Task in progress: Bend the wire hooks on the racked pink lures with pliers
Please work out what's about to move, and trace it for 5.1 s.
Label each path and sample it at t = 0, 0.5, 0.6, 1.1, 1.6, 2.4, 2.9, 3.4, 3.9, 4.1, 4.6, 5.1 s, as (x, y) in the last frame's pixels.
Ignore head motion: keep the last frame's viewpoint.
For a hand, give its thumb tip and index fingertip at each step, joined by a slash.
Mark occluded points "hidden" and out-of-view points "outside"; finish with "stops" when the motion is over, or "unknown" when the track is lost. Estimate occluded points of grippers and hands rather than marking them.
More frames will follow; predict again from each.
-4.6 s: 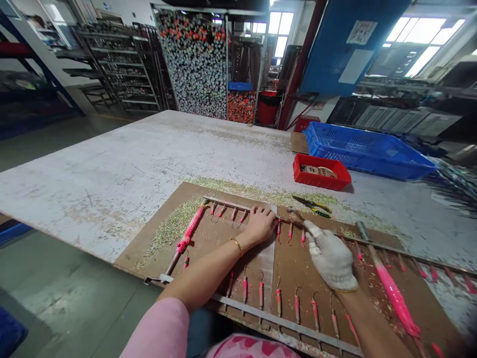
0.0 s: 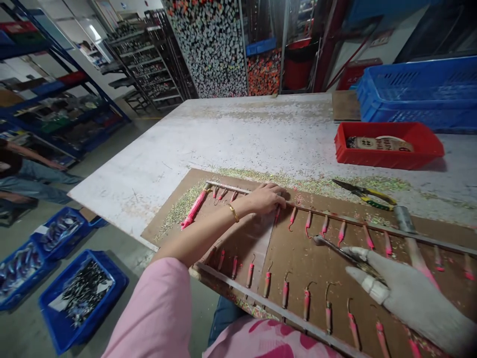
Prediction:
metal pliers with dark handles: (335, 250) (336, 250) (336, 249) (318, 218) (333, 194) (310, 212) (307, 206) (307, 207) (306, 209) (327, 191) (309, 208) (309, 207)
left hand: (275, 206)/(283, 210) (286, 211)/(285, 211) (287, 211)/(285, 210) (292, 206)/(286, 210) (290, 204)/(286, 210) (289, 203)/(286, 208) (289, 204)/(287, 207) (289, 204)/(286, 208) (291, 205)/(287, 208) (290, 206)/(286, 208) (291, 208)/(288, 208) (289, 212)/(292, 211)
right hand: (351, 268)/(342, 253) (351, 266)/(344, 256) (349, 266)/(344, 257) (330, 231)/(329, 219) (326, 218)/(333, 201) (322, 220)/(318, 203) (322, 222)/(316, 204) unknown

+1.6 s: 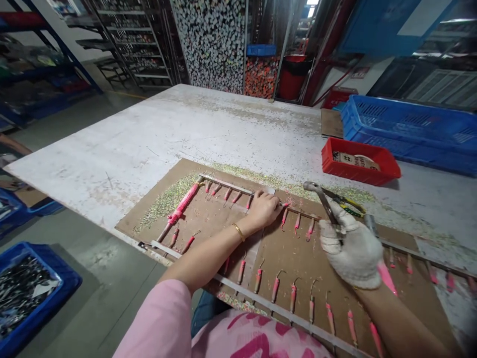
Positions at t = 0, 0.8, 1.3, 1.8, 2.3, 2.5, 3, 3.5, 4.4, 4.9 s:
metal pliers with dark handles: (323, 200) (301, 215) (299, 209) (298, 211) (296, 212) (317, 197) (298, 212) (299, 211) (309, 210) (313, 211)
right hand: (316, 221)/(322, 206) (311, 223)/(308, 207) (311, 224)/(307, 208) unknown

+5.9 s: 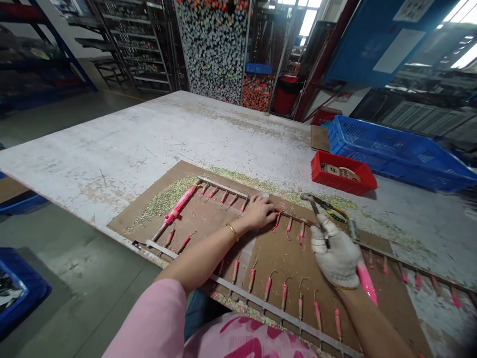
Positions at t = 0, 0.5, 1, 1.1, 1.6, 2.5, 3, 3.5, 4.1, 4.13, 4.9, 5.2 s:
metal pliers with dark handles: (314, 206) (305, 221) (296, 221) (303, 224) (294, 220) (303, 215) (308, 209) (294, 219) (293, 218) (294, 220) (312, 205) (309, 206)
right hand: (311, 231)/(311, 219) (311, 231)/(309, 220) (307, 234)/(305, 222) (309, 233)/(308, 220) (307, 232)/(305, 220) (308, 231)/(307, 219) (309, 229)/(310, 218) (305, 230)/(303, 219) (304, 231)/(301, 219) (304, 231)/(300, 220) (308, 227)/(311, 213) (307, 227)/(310, 214)

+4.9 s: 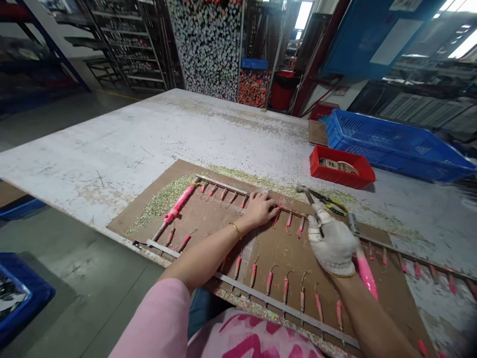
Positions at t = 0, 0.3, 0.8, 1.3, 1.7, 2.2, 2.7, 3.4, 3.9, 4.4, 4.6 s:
metal pliers with dark handles: (310, 198) (307, 199) (291, 211) (302, 202) (290, 212) (307, 200) (289, 212) (300, 203) (293, 211) (302, 204) (292, 212)
right hand: (307, 220)/(309, 206) (307, 220)/(308, 207) (303, 224)/(299, 211) (303, 221)/(303, 208) (302, 224)/(298, 211) (306, 219)/(307, 206) (300, 222)/(296, 211) (302, 219)/(299, 208) (303, 220)/(299, 209) (305, 219)/(303, 207) (303, 222)/(298, 211)

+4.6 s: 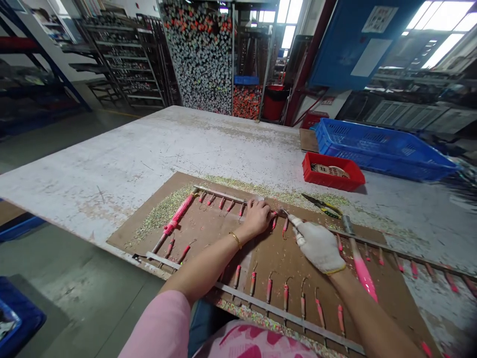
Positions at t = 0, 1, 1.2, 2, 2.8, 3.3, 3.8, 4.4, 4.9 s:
metal pliers with dark handles: (289, 217) (300, 221) (295, 219) (298, 220) (294, 217) (279, 210) (278, 211) stops
left hand: (275, 213)/(270, 216) (275, 214)/(270, 216) (274, 214)/(269, 216) (246, 210)/(257, 210) (265, 212)/(260, 213) (263, 212)/(259, 214) (263, 211)/(259, 214) (263, 212)/(259, 213) (258, 212)/(259, 213)
right hand: (300, 226)/(295, 216) (306, 226)/(302, 215) (305, 227)/(300, 217) (305, 229)/(304, 219) (301, 229)/(300, 219) (285, 220)/(283, 210) (285, 220)/(284, 208) (285, 226)/(278, 213) (286, 225)/(279, 212)

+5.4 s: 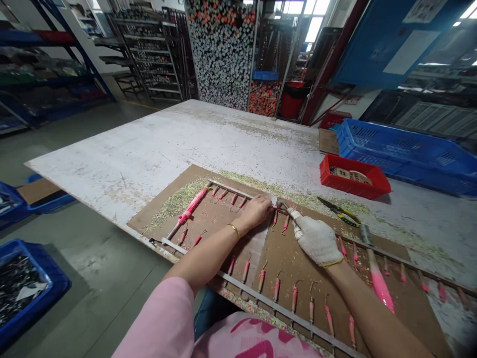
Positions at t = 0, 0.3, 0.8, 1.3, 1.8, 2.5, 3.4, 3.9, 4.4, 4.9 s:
metal pliers with dark handles: (287, 210) (294, 201) (294, 204) (283, 211) (304, 191) (300, 196) (305, 194) (291, 212) (325, 228) (323, 230)
left hand: (272, 208)/(270, 211) (273, 208)/(270, 211) (274, 208)/(271, 211) (273, 207)/(270, 211) (274, 207)/(270, 211) (273, 207)/(270, 211) (273, 206)/(271, 210) (272, 206)/(271, 210) (268, 208)/(273, 211) (289, 223)/(292, 221)
right hand: (298, 222)/(292, 209) (300, 221)/(297, 206) (302, 218)/(300, 203) (301, 222)/(297, 206) (305, 218)/(303, 202) (304, 221)/(300, 205) (307, 221)/(303, 204) (303, 219)/(299, 206) (329, 237)/(329, 228) (328, 240)/(329, 233)

